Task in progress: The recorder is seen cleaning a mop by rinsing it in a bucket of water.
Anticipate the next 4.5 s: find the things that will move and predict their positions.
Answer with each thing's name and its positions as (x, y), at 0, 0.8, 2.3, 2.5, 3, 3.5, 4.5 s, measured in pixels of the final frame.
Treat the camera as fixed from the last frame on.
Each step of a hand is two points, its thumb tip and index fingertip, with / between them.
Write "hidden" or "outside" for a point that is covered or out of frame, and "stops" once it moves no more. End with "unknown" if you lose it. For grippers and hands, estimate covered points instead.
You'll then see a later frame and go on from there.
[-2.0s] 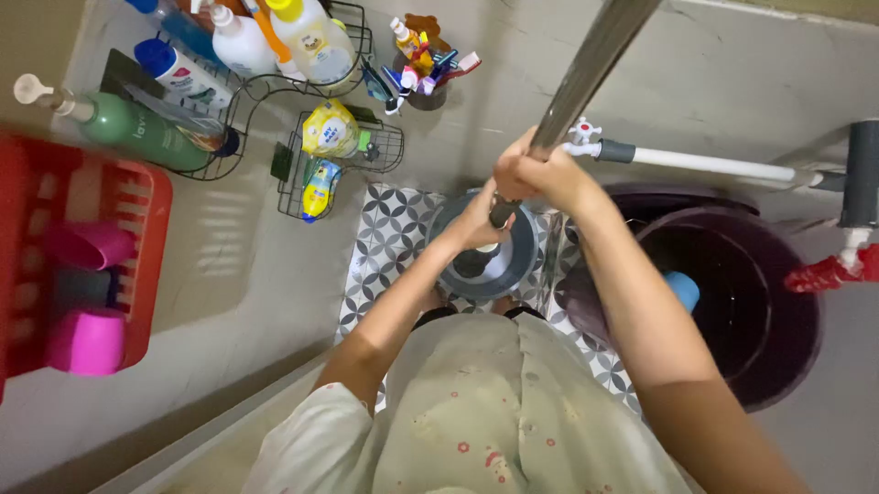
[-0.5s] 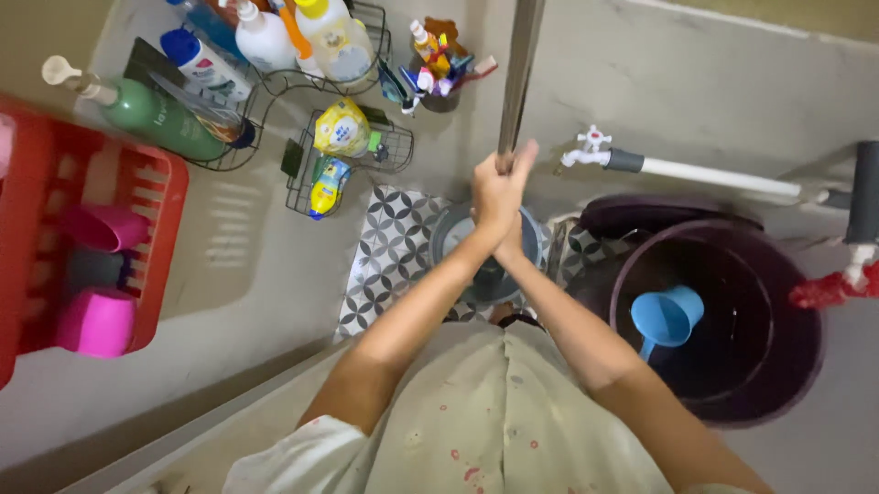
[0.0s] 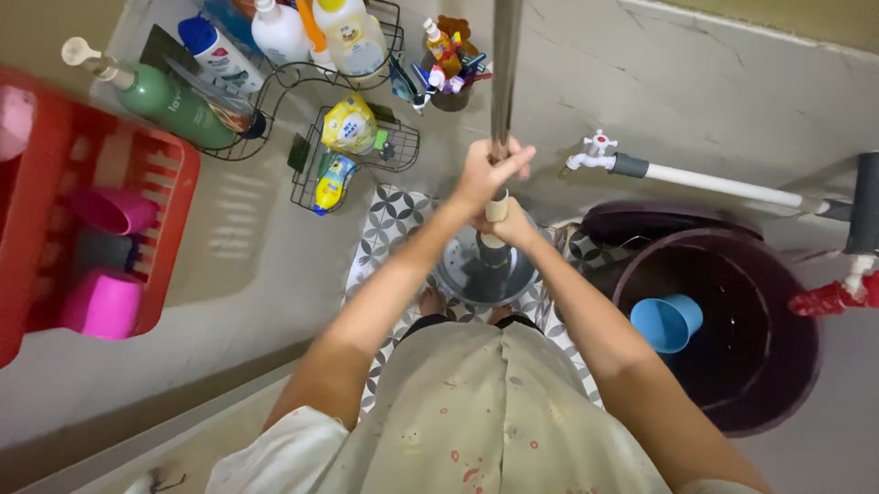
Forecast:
mop with metal pole: (497, 206) (489, 201) (500, 200) (500, 198) (493, 211) (512, 206) (520, 213)
left hand: (540, 165)/(516, 185) (527, 151)/(508, 169) (527, 149)/(509, 166) (531, 159)/(511, 174) (504, 193)/(495, 190) (542, 217)/(538, 204) (545, 213)/(530, 217)
right hand: (471, 226)/(480, 220) (466, 228)/(467, 209) (476, 208)/(480, 193) (473, 202)/(479, 200) (474, 227)/(475, 213) (498, 230)/(497, 201) (539, 150)/(550, 185)

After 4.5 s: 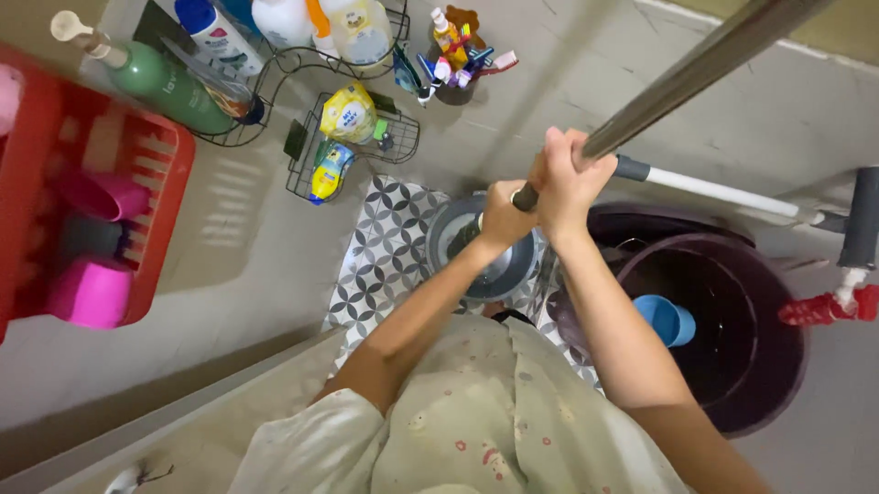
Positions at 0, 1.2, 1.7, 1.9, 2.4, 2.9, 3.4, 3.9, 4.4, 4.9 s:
mop with metal pole: (523, 200) (534, 205) (527, 198) (523, 199) (510, 201) (498, 220) (409, 239) (377, 280) (394, 260) (386, 258)
grey plastic bucket: (483, 247) (483, 247) (483, 247) (483, 247) (483, 247) (483, 247) (483, 247) (483, 247) (481, 210) (459, 190)
left hand: (547, 202)/(531, 206) (534, 222)/(525, 218) (532, 229)/(519, 228) (526, 218)/(517, 218) (524, 226)/(519, 220) (509, 238)/(502, 230) (433, 223)/(421, 228) (400, 260)/(397, 268) (412, 240)/(411, 246) (405, 236)/(406, 241)
right hand: (549, 135)/(558, 170) (569, 124)/(576, 147) (532, 128)/(539, 153) (533, 133)/(538, 158) (497, 172)/(502, 179) (490, 194)/(495, 206) (480, 225)/(482, 209) (507, 279)/(512, 285) (513, 274)/(513, 277) (490, 252)/(496, 257)

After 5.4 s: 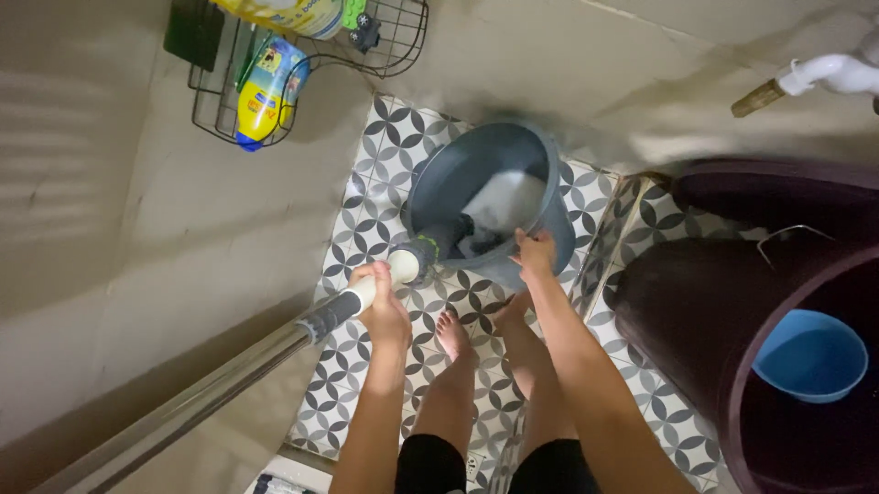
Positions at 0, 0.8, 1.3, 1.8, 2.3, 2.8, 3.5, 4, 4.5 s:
mop with metal pole: (343, 306) (352, 333) (363, 336) (370, 331) (386, 328) (381, 324) (386, 326) (399, 338) (405, 337)
grey plastic bucket: (490, 203) (522, 203) (544, 211) (542, 205) (544, 208) (534, 190) (532, 203) (565, 199) (565, 196)
left hand: (375, 267)/(378, 273) (385, 285)/(381, 291) (394, 290)/(391, 296) (404, 284)/(400, 290) (419, 285)/(417, 292) (416, 279)/(410, 292) (424, 285)/(419, 290) (433, 299)/(425, 309) (440, 299)/(432, 308)
right hand: (517, 230)/(525, 235) (474, 197)/(488, 202) (468, 215)/(488, 209) (464, 223)/(478, 222) (459, 241)/(470, 243) (450, 248)/(459, 247) (531, 223)/(539, 227) (546, 229)/(554, 221) (507, 242)/(512, 242)

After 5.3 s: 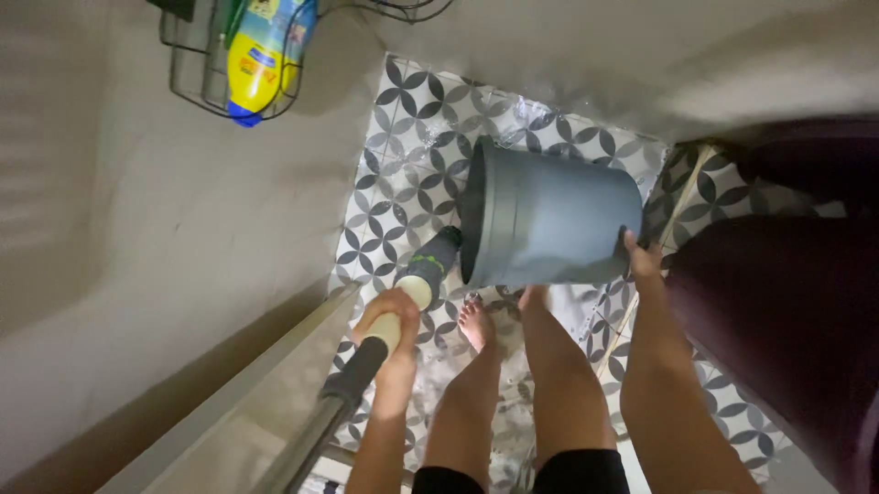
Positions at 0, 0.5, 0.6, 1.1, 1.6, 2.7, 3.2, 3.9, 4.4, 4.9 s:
mop with metal pole: (371, 353) (341, 351) (343, 340) (347, 306) (398, 344) (324, 403) (331, 356) (371, 261) (379, 252) (374, 246)
grey plastic bucket: (549, 215) (543, 210) (535, 214) (541, 212) (557, 216) (520, 188) (532, 200) (524, 269) stops
white tap handle with red centre: hidden hidden hidden hidden hidden outside outside (780, 134) (704, 121) (709, 126)
left hand: (416, 307)/(406, 312) (390, 304)/(385, 309) (388, 292)/(382, 298) (392, 267)/(384, 275) (443, 312)/(433, 314) (392, 356)/(387, 351) (400, 312)/(388, 316) (428, 242)/(417, 249) (434, 232)/(421, 242) (423, 227)/(411, 239)
right hand: (627, 231)/(646, 228) (643, 235)/(622, 227) (636, 240)/(618, 235) (612, 235)/(618, 249) (594, 219)/(620, 234) (587, 220)/(597, 207) (601, 192)/(595, 206) (668, 120)/(714, 74) (667, 109)/(680, 90) (679, 108)/(686, 84)

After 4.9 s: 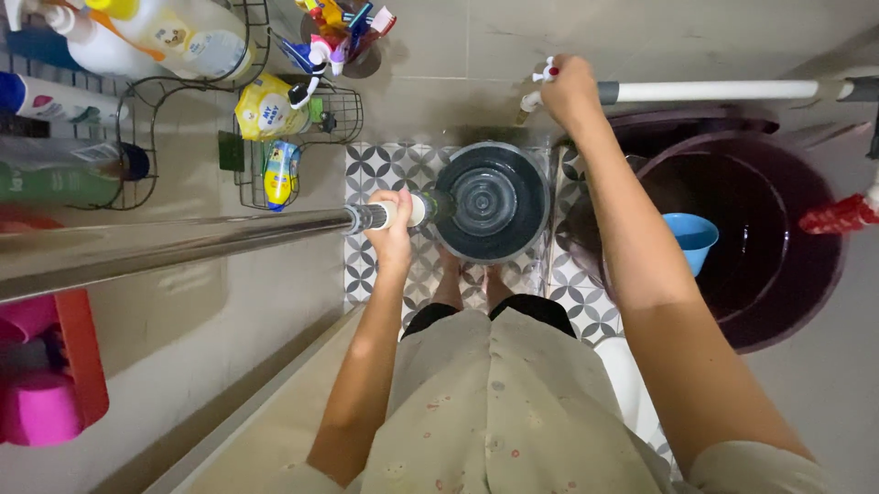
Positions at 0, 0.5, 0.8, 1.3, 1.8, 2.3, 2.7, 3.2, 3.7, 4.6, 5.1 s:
mop with metal pole: (376, 215) (374, 222) (376, 220) (374, 221) (370, 223) (378, 195) (422, 157) (458, 158) (491, 141) (483, 144) (464, 151)
white tap handle with red centre: (549, 71) (542, 84) (546, 84) (543, 86) (529, 99) (530, 84) hidden hidden hidden hidden (473, 170)
left hand: (406, 193)/(400, 206) (405, 201)/(398, 213) (409, 199)/(402, 212) (406, 200)/(399, 212) (399, 203)/(391, 214) (411, 176)/(401, 188) (453, 148)/(441, 169) (492, 140)/(481, 135) (510, 149)/(495, 98) (497, 146)/(485, 100) (503, 148)/(499, 115)
right hand: (552, 79)/(552, 65) (539, 95)/(539, 81) (546, 97)/(541, 85) (545, 100)/(539, 81) (540, 109)/(515, 89) (531, 98)/(513, 79) (401, 136)/(388, 32) (453, 49)/(457, 75) (524, 54)/(521, 50) (504, 45)/(515, 73) (421, 82)/(463, 111)

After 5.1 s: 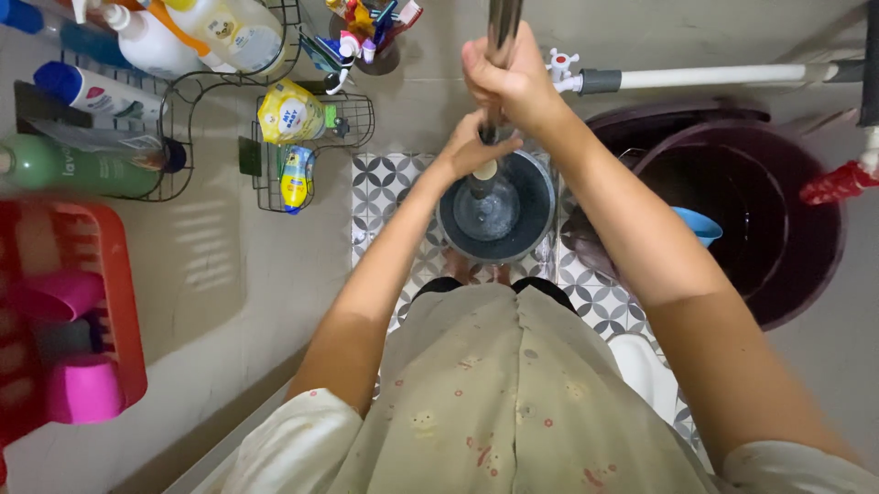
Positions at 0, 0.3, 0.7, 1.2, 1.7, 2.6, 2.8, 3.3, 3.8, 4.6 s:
mop with metal pole: (489, 137) (473, 144) (438, 168) (417, 183) (405, 215) (405, 204) (407, 209) (414, 208) (420, 196) (430, 187)
left hand: (519, 145)/(515, 118) (498, 116)/(489, 138) (432, 125)/(440, 161) (404, 142)/(418, 172) (369, 183)/(384, 207) (374, 171)/(390, 198) (380, 178)/(394, 201) (392, 173)/(405, 199) (397, 157)/(411, 191) (416, 144)/(422, 185)
right hand: (466, 50)/(497, 84) (437, 61)/(454, 78) (506, 148)/(504, 142) (518, 149)/(516, 156) (510, 167)/(502, 165) (499, 156)/(489, 157) (505, 155)/(496, 156) (502, 147)/(491, 152) (504, 169)/(491, 175) (502, 169)/(488, 171)

